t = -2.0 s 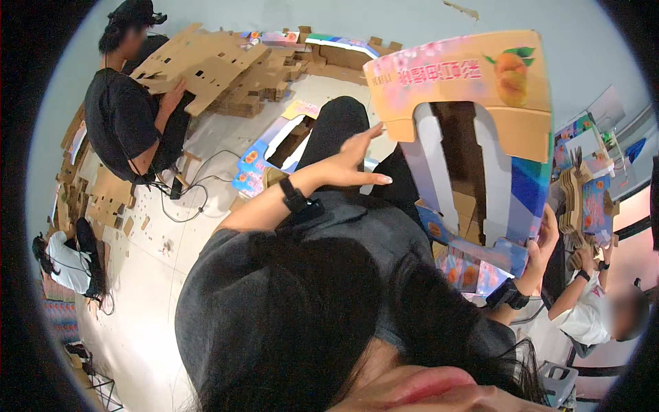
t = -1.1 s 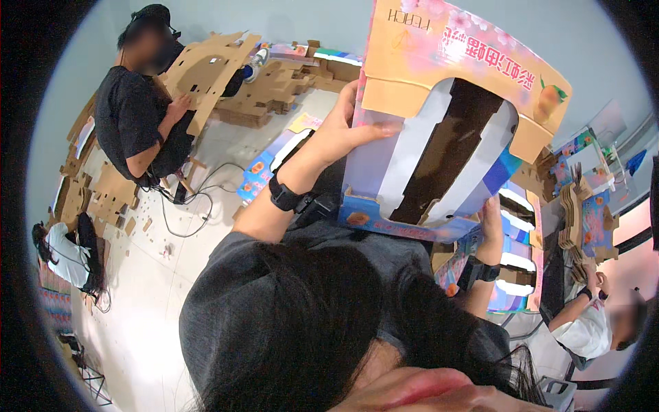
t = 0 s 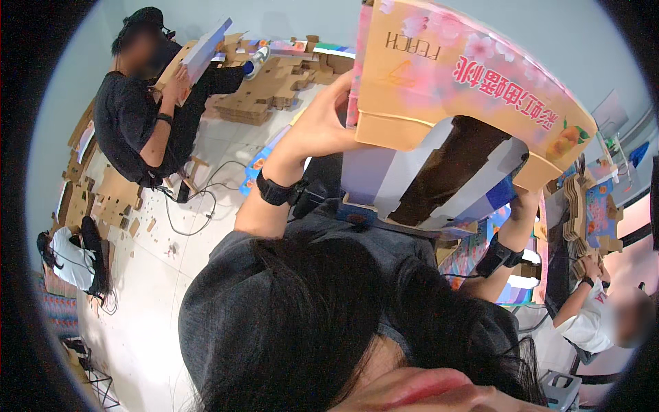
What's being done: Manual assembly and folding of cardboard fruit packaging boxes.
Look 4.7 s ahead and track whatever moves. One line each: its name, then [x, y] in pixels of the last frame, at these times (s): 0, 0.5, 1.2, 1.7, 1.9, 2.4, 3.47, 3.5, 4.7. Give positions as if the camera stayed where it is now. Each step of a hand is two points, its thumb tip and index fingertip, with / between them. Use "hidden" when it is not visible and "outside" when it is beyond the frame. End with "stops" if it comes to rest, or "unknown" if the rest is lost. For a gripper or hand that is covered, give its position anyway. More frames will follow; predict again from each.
colorful cardboard peach box: [458, 134] [455, 134] [449, 135] [442, 133] [439, 129] [435, 129] [382, 120] [380, 118] [367, 129]
left hand: [383, 143]/[376, 75] [381, 139]/[369, 66] [377, 135]/[370, 69] [367, 130]/[365, 70] [366, 124]/[363, 69] [361, 121]/[361, 75] [331, 106]/[321, 94] [327, 107]/[320, 96] [300, 142]/[299, 126]
right hand: [515, 173]/[521, 154] [506, 175]/[516, 157] [503, 195]/[508, 165] [489, 172]/[502, 152] [504, 184]/[506, 150] [539, 155]/[516, 130] [467, 200]/[460, 187] [463, 206]/[456, 195] [475, 194]/[467, 155]

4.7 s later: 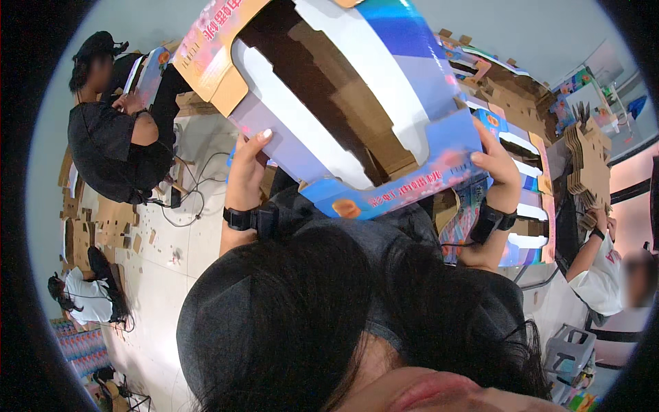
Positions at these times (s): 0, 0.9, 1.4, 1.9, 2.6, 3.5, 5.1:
colorful cardboard peach box: [335, 101] [398, 112] [424, 121] [426, 117] [435, 123] [503, 116] [518, 151]
left hand: [265, 130]/[264, 111] [343, 191]/[332, 128] [349, 194]/[344, 134] [343, 197]/[342, 133] [357, 158]/[362, 153] [343, 156]/[360, 162] [288, 132]/[301, 124]
right hand: [468, 158]/[456, 111] [462, 196]/[463, 153] [478, 197]/[476, 159] [472, 188]/[472, 159] [479, 170]/[465, 165] [528, 165]/[518, 148] [401, 161]/[413, 125]

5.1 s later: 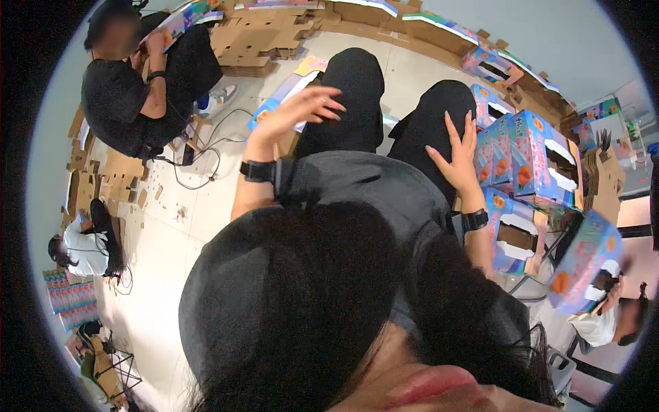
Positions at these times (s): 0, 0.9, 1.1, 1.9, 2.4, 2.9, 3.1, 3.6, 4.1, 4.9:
colorful cardboard peach box: [288, 95] [288, 95] [288, 95] [281, 120] [232, 75] [356, 35] [400, 54] [429, 81] [428, 78] [418, 90]
left hand: [325, 99]/[337, 93] [287, 137]/[286, 129] [283, 145]/[282, 137] [277, 153]/[275, 147] [244, 105]/[226, 102] [334, 94]/[317, 60] [369, 103]/[372, 70] [383, 114]/[401, 80] [419, 149]/[439, 111] [397, 172]/[398, 154]

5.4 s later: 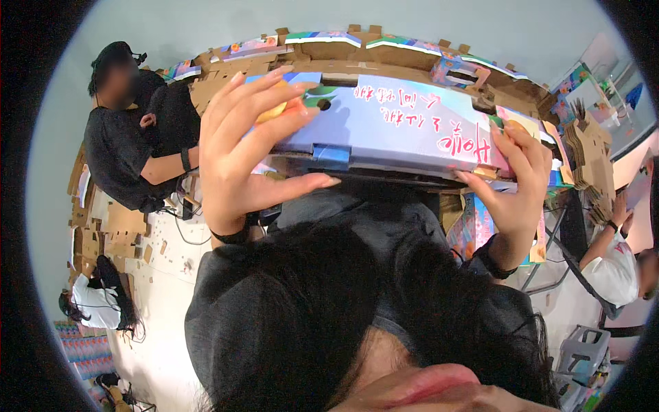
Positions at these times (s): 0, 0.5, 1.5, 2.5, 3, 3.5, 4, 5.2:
colorful cardboard peach box: [386, 129] [393, 135] [398, 154] [396, 166] [396, 171] [392, 163] [381, 109] [377, 97]
left hand: [319, 173]/[307, 105] [321, 176]/[335, 84] [337, 199]/[331, 122] [343, 206]/[341, 129] [339, 216]/[335, 135] [328, 198]/[328, 128] [274, 159]/[254, 93] [259, 163]/[244, 92]
right hand: [469, 175]/[498, 131] [461, 189]/[490, 122] [466, 203]/[492, 136] [465, 202]/[504, 138] [465, 205]/[503, 140] [465, 203]/[500, 135] [519, 194]/[563, 151] [415, 159]/[418, 149]

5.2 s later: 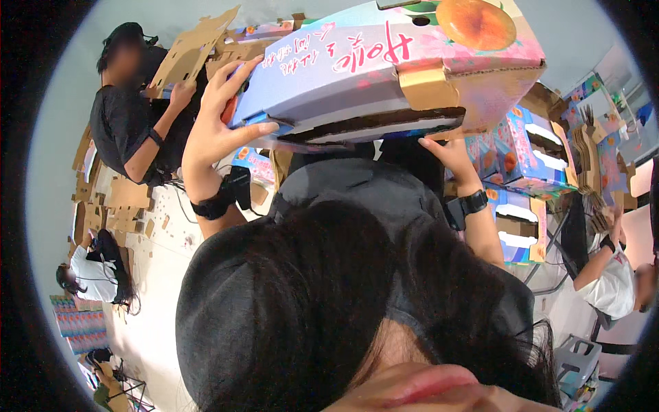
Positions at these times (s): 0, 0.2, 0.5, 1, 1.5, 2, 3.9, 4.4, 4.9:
colorful cardboard peach box: [386, 77] [388, 78] [416, 84] [439, 87] [407, 78] [389, 72] [389, 99] [391, 96] [394, 90]
left hand: [268, 131]/[258, 63] [262, 139]/[246, 66] [274, 123]/[266, 69] [328, 124]/[318, 87] [321, 120]/[319, 100] [312, 113]/[320, 105] [260, 123]/[289, 121] [228, 100]/[265, 102] [224, 101]/[261, 94]
right hand: [420, 142]/[424, 133] [433, 133]/[440, 135] [497, 114]/[492, 99] [519, 90]/[527, 79] [451, 160]/[480, 99] [432, 159]/[433, 107] [451, 130]/[479, 103] [427, 145]/[465, 101] [422, 164]/[464, 103]

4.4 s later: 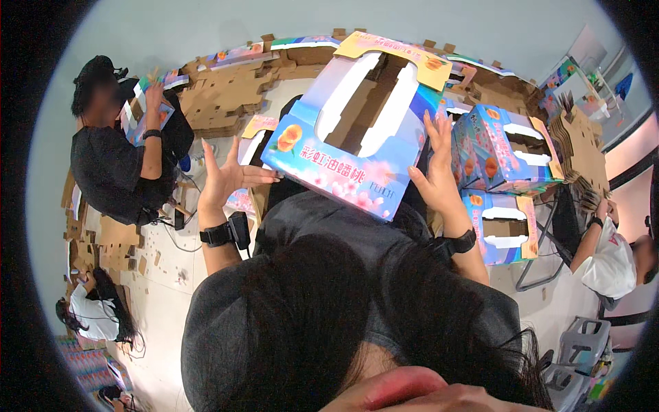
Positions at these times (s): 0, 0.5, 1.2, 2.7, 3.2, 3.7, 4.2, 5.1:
colorful cardboard peach box: [362, 122] [365, 116] [361, 138] [356, 121] [355, 124] [364, 130] [359, 126] [356, 125]
left hand: [201, 142]/[239, 137] [196, 144]/[234, 129] [225, 147]/[237, 118] [359, 191]/[359, 142] [359, 201]/[365, 151] [347, 210]/[366, 174] [346, 200]/[367, 158] [360, 203]/[363, 153]
right hand: [404, 168]/[439, 117] [400, 188]/[438, 120] [390, 261]/[380, 171] [389, 163]/[396, 125] [400, 157]/[425, 112] [415, 148]/[439, 109] [413, 141]/[432, 105] [408, 149]/[423, 122]

